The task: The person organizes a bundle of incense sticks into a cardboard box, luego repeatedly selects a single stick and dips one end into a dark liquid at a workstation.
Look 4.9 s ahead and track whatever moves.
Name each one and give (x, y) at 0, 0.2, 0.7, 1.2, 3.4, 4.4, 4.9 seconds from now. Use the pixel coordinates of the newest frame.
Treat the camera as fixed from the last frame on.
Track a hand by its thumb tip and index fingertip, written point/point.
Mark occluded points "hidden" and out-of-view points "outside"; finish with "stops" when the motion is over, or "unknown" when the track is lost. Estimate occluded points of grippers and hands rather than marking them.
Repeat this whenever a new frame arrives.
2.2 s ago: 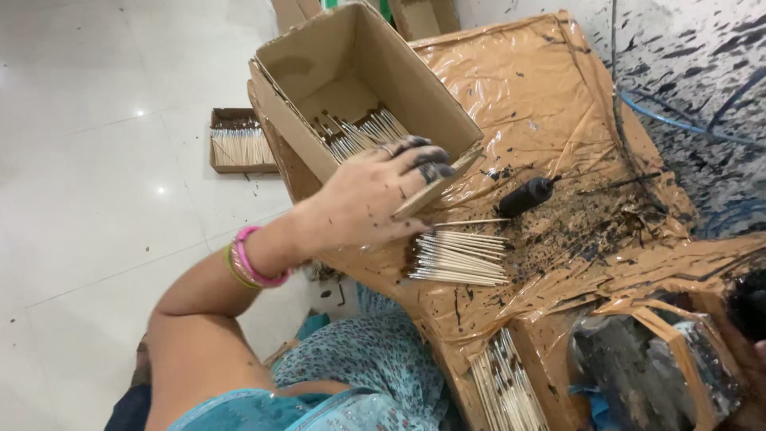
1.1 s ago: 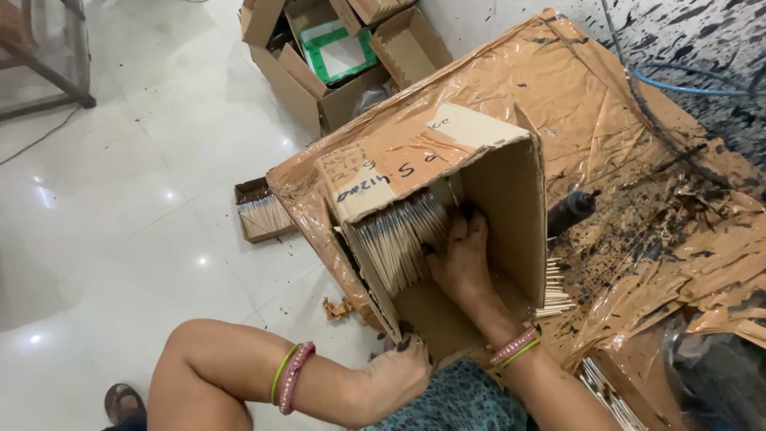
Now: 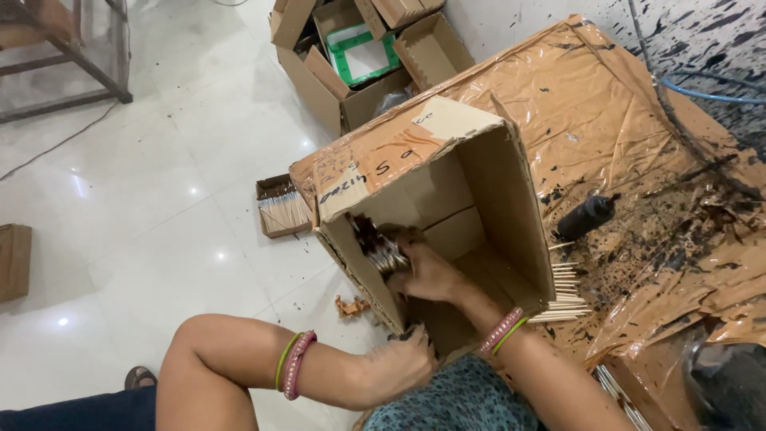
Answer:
open cardboard box: (433, 227) (426, 224) (418, 224) (366, 191) (406, 167) stops
bundle of thin wooden brushes: (382, 249) (384, 250) (384, 258) (593, 298) (494, 288) stops
left hand: (410, 372)/(420, 349) (413, 367)/(420, 345) (420, 363)/(422, 343) (390, 305)/(401, 297) (448, 312)/(444, 282) (494, 360)/(500, 343) outside
right hand: (394, 283)/(384, 242) (394, 285)/(383, 257) (397, 289)/(385, 244) (544, 306)/(544, 273) outside outside outside

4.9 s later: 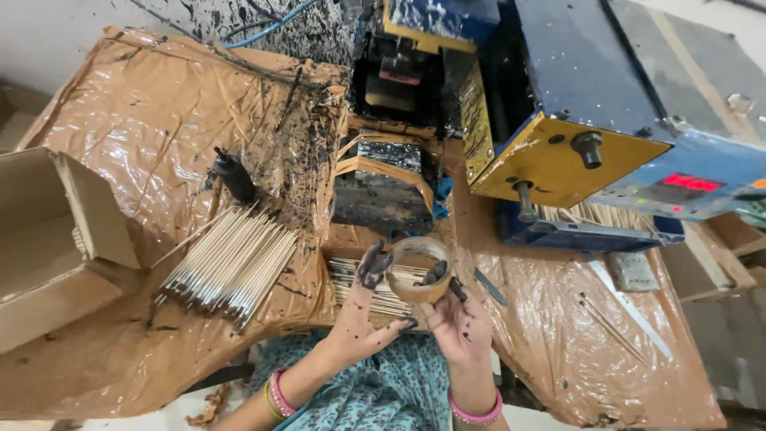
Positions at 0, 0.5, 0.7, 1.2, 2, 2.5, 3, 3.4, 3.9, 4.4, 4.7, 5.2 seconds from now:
roll of brown tape: (419, 269) (436, 305) (446, 317) (435, 317) (430, 307) (429, 310) (422, 316) (427, 307) (423, 304) (402, 314) (386, 323) (518, 364)
left hand: (403, 318)/(390, 261) (433, 353)/(432, 331) (439, 356)/(442, 345) (413, 336)/(412, 303) (398, 316)/(402, 301) (395, 317)/(401, 296) (393, 320)/(388, 295) (392, 326)/(394, 302) (391, 322)/(387, 303) (358, 324)/(370, 289) (334, 303)/(336, 293) (410, 315)/(423, 303)
right hand: (464, 287)/(444, 271) (449, 357)/(461, 310) (463, 365)/(482, 325) (442, 365)/(455, 336) (436, 353)/(444, 330) (433, 355)/(446, 329) (430, 361)/(441, 336) (432, 351)/(446, 328) (425, 351)/(434, 326) (400, 364)/(411, 346) (392, 373)/(403, 351) (503, 398)/(514, 384)

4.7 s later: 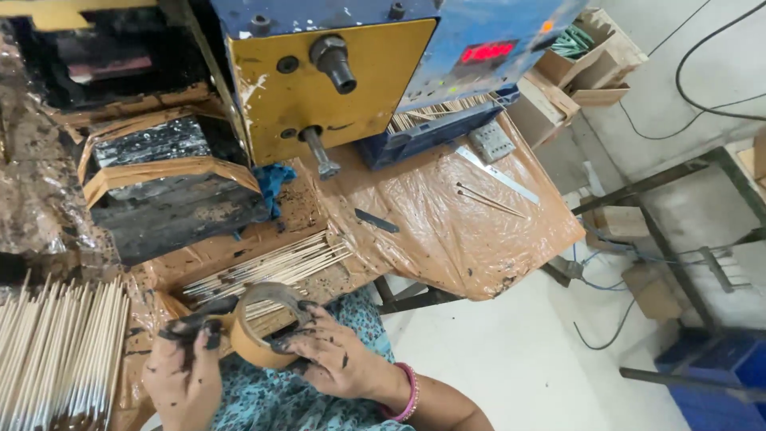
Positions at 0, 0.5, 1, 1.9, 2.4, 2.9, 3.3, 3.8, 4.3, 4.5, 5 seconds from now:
roll of brown tape: (270, 326) (430, 282) (471, 265) stops
flat black blade: (377, 221) (377, 221) (377, 221) (377, 221) (379, 220) (360, 296) (357, 300) (339, 323) (338, 324) (356, 304) (352, 318)
thin wooden brush: (491, 205) (491, 205) (491, 205) (362, 268) (356, 285) (362, 300) (363, 302) (364, 293) (364, 292) (361, 295) (364, 299)
thin wooden brush: (493, 200) (493, 200) (493, 200) (344, 266) (328, 283) (338, 299) (345, 303) (338, 304) (332, 303) (333, 298) (341, 302)
left hand: (206, 331)/(203, 319) (302, 296)/(312, 275) (358, 290)/(364, 274) (318, 308)/(321, 297) (317, 324)/(317, 327) (335, 331)/(331, 338) (335, 340)/(339, 340) (332, 338)/(333, 337) (333, 336)/(333, 337) (331, 338)/(332, 338) (330, 338)/(326, 344)
right hand: (303, 368)/(297, 350) (429, 316)/(433, 301) (495, 224)/(494, 209) (395, 228)/(385, 209) (393, 232)/(389, 212) (370, 309)/(368, 298) (365, 317)/(362, 304) (354, 324)/(348, 310) stops

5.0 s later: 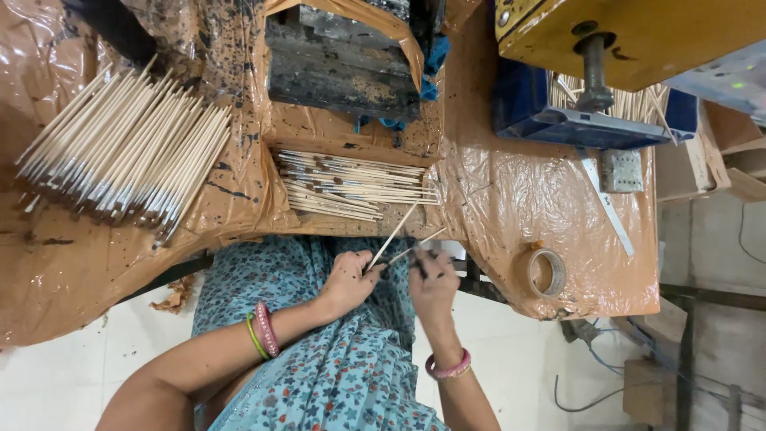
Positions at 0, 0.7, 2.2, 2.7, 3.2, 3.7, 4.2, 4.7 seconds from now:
flat black blade: (416, 257) (425, 248) (411, 257) (412, 254) (416, 245) (439, 242) (499, 168) (469, 229)
thin wooden brush: (414, 247) (411, 248) (414, 247) (414, 246) (415, 247) (407, 259) (476, 145) (469, 159)
thin wooden brush: (391, 237) (383, 236) (384, 236) (388, 238) (386, 236) (392, 238) (387, 229) (404, 247)
left hand: (378, 264)/(370, 267) (378, 268)/(379, 266) (379, 267)/(372, 271) (380, 267)/(377, 266) (378, 266)/(372, 270) (378, 268)/(375, 267) (367, 253)/(373, 243) (376, 265)/(375, 270)
right hand: (412, 264)/(414, 247) (422, 265)/(427, 249) (414, 272)/(413, 260) (415, 267)/(417, 256) (412, 269)/(415, 256) (449, 256)/(450, 245) (499, 188)/(501, 174) (466, 246)/(471, 239)

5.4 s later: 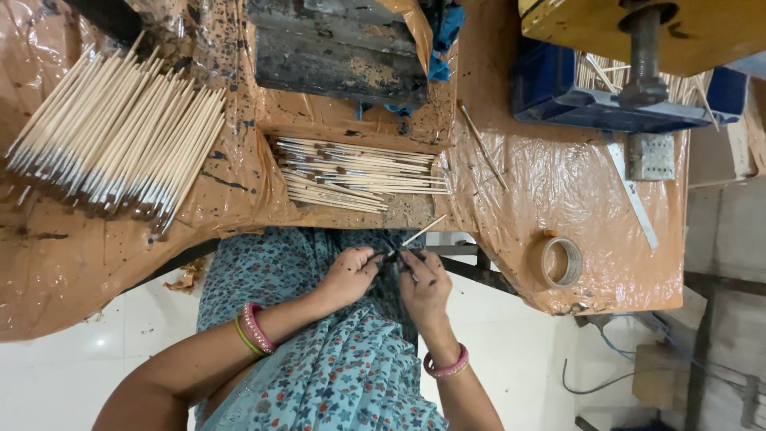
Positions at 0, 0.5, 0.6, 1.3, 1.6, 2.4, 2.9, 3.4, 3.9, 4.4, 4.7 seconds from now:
flat black blade: (394, 249) (422, 231) (396, 254) (387, 252) (389, 255) (543, 243) (523, 229) (523, 242) (536, 243) (503, 234) (459, 250)
thin wooden brush: (482, 145) (482, 145) (482, 145) (482, 145) (482, 145) (482, 145) (483, 166) hidden hidden hidden hidden
thin wooden brush: (418, 233) (412, 235) (416, 230) (415, 234) (414, 232) (480, 161) (479, 173) hidden hidden hidden hidden
left hand: (381, 258)/(371, 270) (381, 258)/(374, 264) (380, 257)/(374, 262) (379, 256)/(375, 259) (376, 257)/(373, 259) (483, 129)/(483, 127) (478, 149)/(473, 145) (661, 84)/(667, 78) (658, 145)/(709, 96) (314, 207)/(321, 195) (349, 200)/(364, 189)
right hand: (409, 265)/(407, 250) (421, 252)/(425, 238) (403, 265)/(406, 250) (405, 267)/(405, 252) (406, 265)/(404, 251) (538, 262)/(546, 255) (519, 248)/(527, 236) (514, 251)/(527, 247) (529, 254)/(536, 248) (504, 246)/(504, 240) (457, 261)/(463, 257)

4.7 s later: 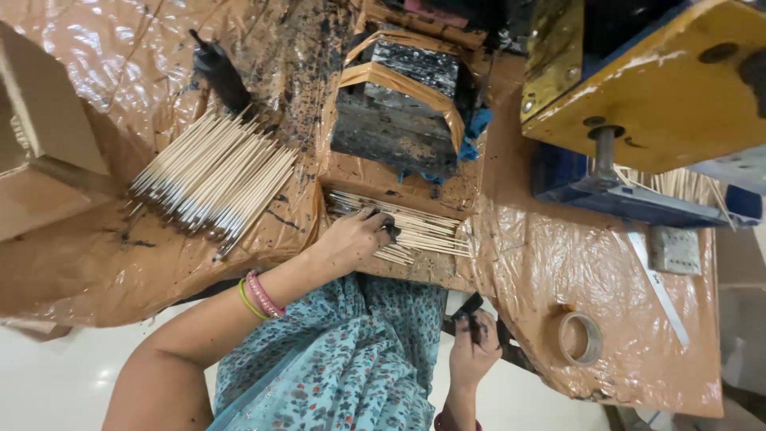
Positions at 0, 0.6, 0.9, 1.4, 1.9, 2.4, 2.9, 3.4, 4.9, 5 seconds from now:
flat black blade: (468, 308) (483, 316) (483, 300) (477, 289) (450, 297) (451, 301) (446, 303) (459, 297) (454, 308) (472, 289)
thin wooden brush: hidden (442, 235) (478, 287) (452, 292) (455, 294) (458, 298) (454, 297) (454, 296) (443, 296) (446, 294)
left hand: (373, 247)/(386, 239) (416, 246)/(421, 235) (447, 289)/(447, 284) (414, 302)/(417, 299) (410, 313)/(412, 311) (409, 320)/(413, 316) (418, 307)/(414, 310) (418, 309)/(412, 313) (403, 315)/(396, 318) (404, 314)/(399, 316)
right hand: (466, 317)/(472, 315) (475, 329)/(484, 327) (478, 314)/(485, 307) (481, 308)/(486, 293) (451, 321)/(455, 303) (459, 317)/(460, 297) (447, 320)/(450, 299) (453, 325)/(457, 306) (450, 322)/(456, 301) (453, 318)/(459, 299)

